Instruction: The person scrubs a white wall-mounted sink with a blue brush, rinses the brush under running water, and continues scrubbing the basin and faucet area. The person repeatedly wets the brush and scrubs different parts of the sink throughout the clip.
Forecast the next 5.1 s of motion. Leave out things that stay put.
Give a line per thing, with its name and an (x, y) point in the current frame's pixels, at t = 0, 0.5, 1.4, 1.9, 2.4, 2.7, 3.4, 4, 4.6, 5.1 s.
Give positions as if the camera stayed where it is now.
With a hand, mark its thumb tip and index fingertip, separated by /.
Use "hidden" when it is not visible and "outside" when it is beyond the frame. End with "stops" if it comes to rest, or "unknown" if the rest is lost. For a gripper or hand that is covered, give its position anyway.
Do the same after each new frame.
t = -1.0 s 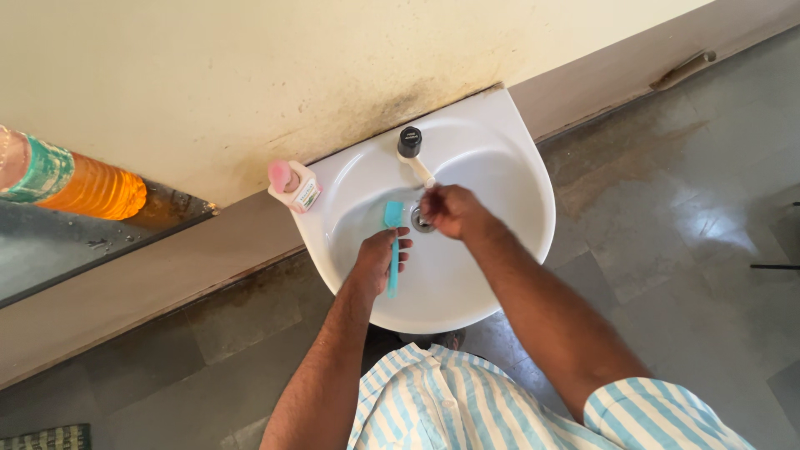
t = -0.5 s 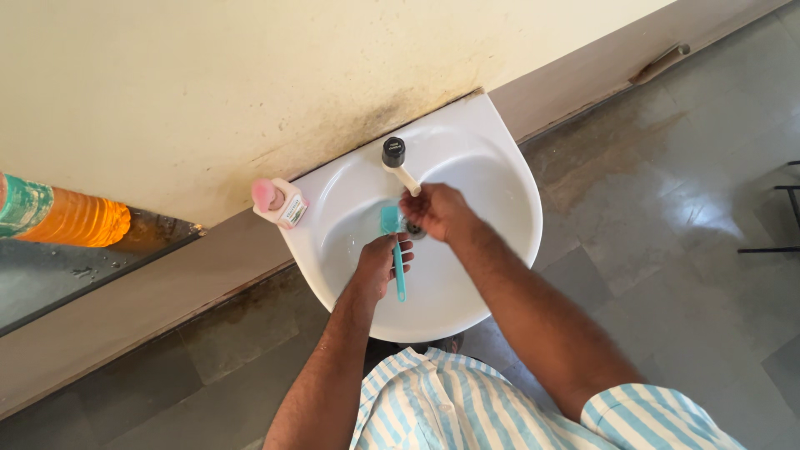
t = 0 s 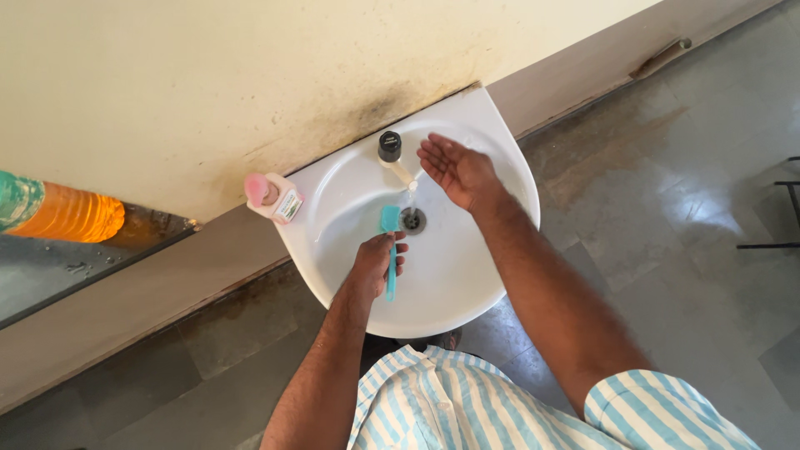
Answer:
blue scrub brush: (391, 234) (393, 229) (394, 224) (371, 240) (375, 219) (385, 209) (432, 231) (397, 204) (450, 209) (339, 250)
left hand: (390, 235)/(404, 238) (395, 229)/(406, 234) (397, 233)/(399, 236) (387, 224)/(388, 226) (376, 220)/(375, 216) (379, 227)/(378, 205) (380, 209)/(377, 192) (382, 126)/(383, 121) (381, 131)/(389, 122) (393, 126)/(364, 106)
right hand: (452, 151)/(438, 148) (415, 186)/(405, 191) (427, 195)/(413, 194) (404, 202)/(392, 198) (405, 180)/(392, 177) (401, 215)/(393, 217) (431, 238)/(434, 238) (402, 218)/(397, 213) (449, 221)/(456, 210) (347, 271)/(344, 262)

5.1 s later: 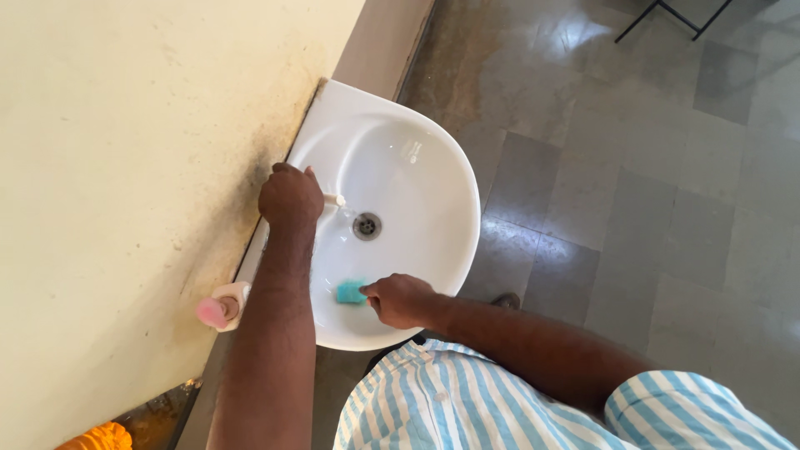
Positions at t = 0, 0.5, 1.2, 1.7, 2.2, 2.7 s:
blue scrub brush: (358, 292) (411, 203) (426, 203) (438, 196) (431, 226) (393, 244)
left hand: (307, 168)/(272, 175) (305, 195)/(292, 172) (311, 197)/(284, 172) (311, 203)/(277, 163) (394, 269)/(365, 256) (281, 368)/(272, 377)
right hand: (378, 301)/(370, 297) (412, 217)/(411, 216) (437, 217)/(436, 212) (459, 211)/(448, 206) (454, 234)/(441, 232) (415, 248)/(398, 239)

